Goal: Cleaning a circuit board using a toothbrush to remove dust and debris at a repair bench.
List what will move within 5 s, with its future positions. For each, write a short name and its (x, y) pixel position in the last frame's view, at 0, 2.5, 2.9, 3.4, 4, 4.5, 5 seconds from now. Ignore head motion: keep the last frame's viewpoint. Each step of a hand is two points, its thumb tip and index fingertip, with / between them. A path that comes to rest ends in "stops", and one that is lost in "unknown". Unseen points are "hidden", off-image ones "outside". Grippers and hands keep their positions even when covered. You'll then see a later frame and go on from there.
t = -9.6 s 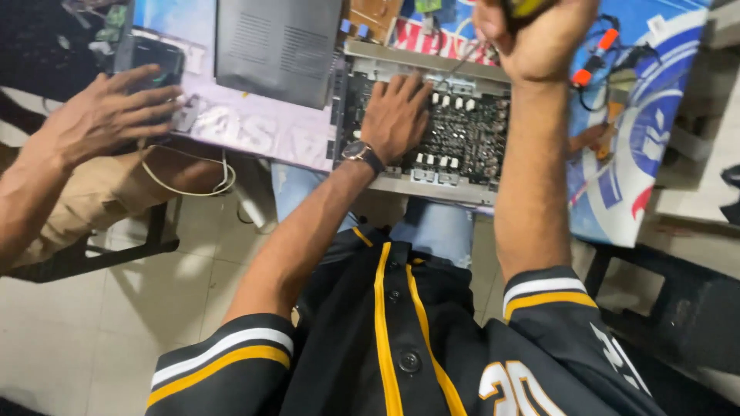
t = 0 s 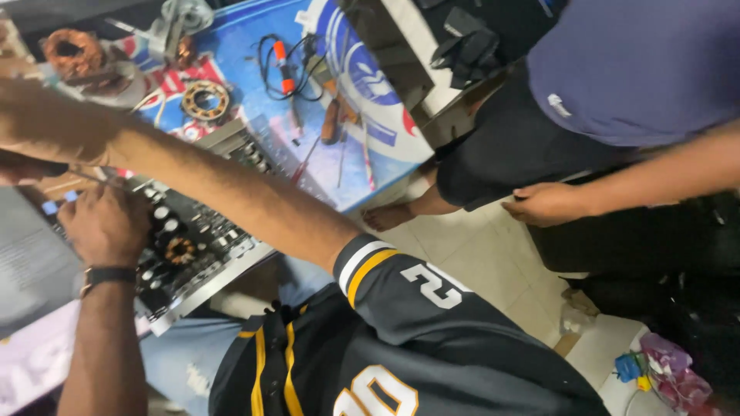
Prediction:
yellow and black screwdriver: (49, 169) hidden (123, 199) (277, 166) (314, 186) (296, 173) (294, 173)
left hand: (134, 195)/(124, 198) (143, 204)/(133, 178) (163, 221)/(137, 198) (156, 250)/(136, 232) (169, 245)/(133, 238) stops

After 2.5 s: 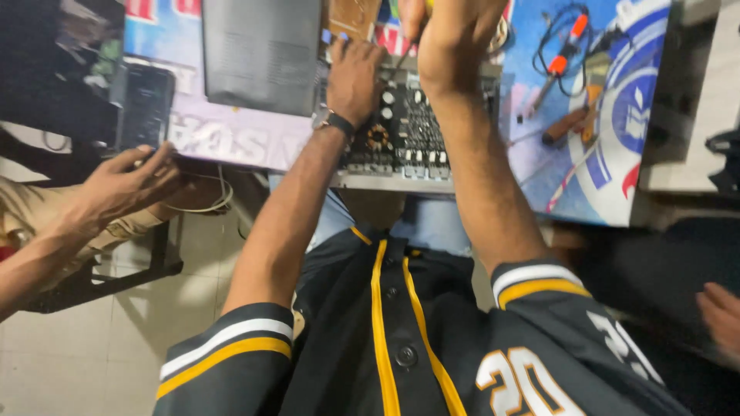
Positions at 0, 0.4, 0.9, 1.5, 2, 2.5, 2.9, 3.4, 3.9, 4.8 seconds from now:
yellow and black screwdriver: hidden (443, 65) (678, 139) (529, 165) (505, 141) stops
left hand: (374, 75)/(385, 49) (383, 100)/(384, 68) (361, 118)/(360, 93) (380, 122)/(358, 96) stops

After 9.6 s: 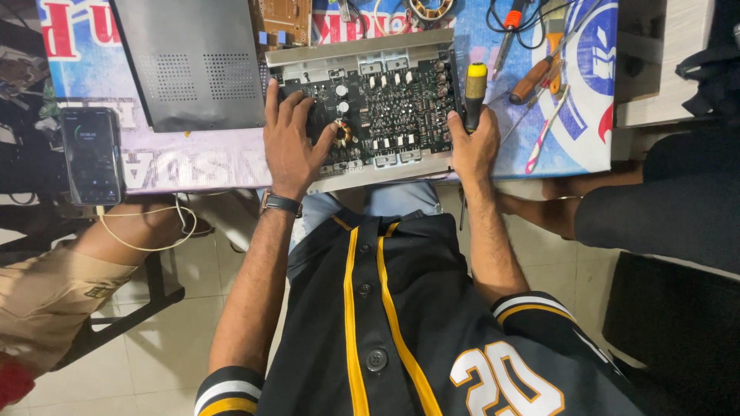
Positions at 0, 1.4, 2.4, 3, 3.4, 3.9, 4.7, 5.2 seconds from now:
yellow and black screwdriver: (472, 116) (475, 109) (477, 111) (500, 50) (477, 61) stops
left hand: (336, 122)/(312, 101) (316, 119)/(313, 95) (318, 122)/(313, 97) stops
right hand: (449, 115)/(465, 120) (454, 111)/(465, 110) (456, 110)/(463, 111) (483, 30)/(489, 29) (495, 69)/(508, 51) (502, 119)/(506, 111) (496, 113)/(500, 111) (497, 120)/(503, 114)

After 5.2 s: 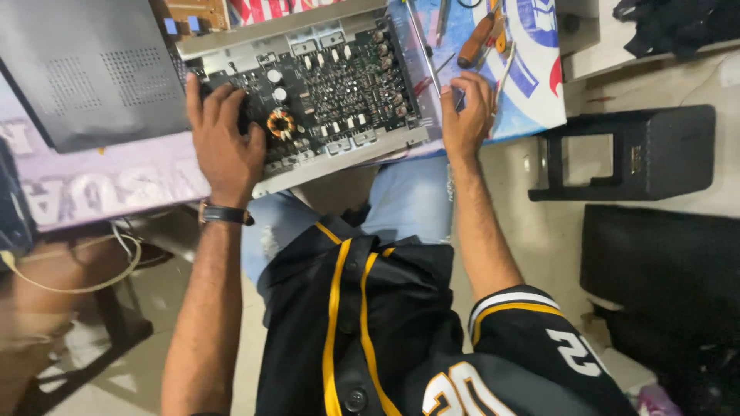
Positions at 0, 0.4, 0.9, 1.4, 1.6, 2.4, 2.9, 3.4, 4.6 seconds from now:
small red screwdriver: (443, 66) (443, 66) (443, 66) (433, 96) (433, 87) (434, 44) (409, 84) (393, 83) (389, 92)
right hand: (447, 89)/(452, 82) (426, 102)/(418, 84) (424, 100)/(418, 94) (428, 94)/(418, 85) (422, 83)/(418, 80) (429, 37)/(431, 21) (413, 75)/(419, 57) (393, 85)/(397, 68) (380, 94)/(373, 83)

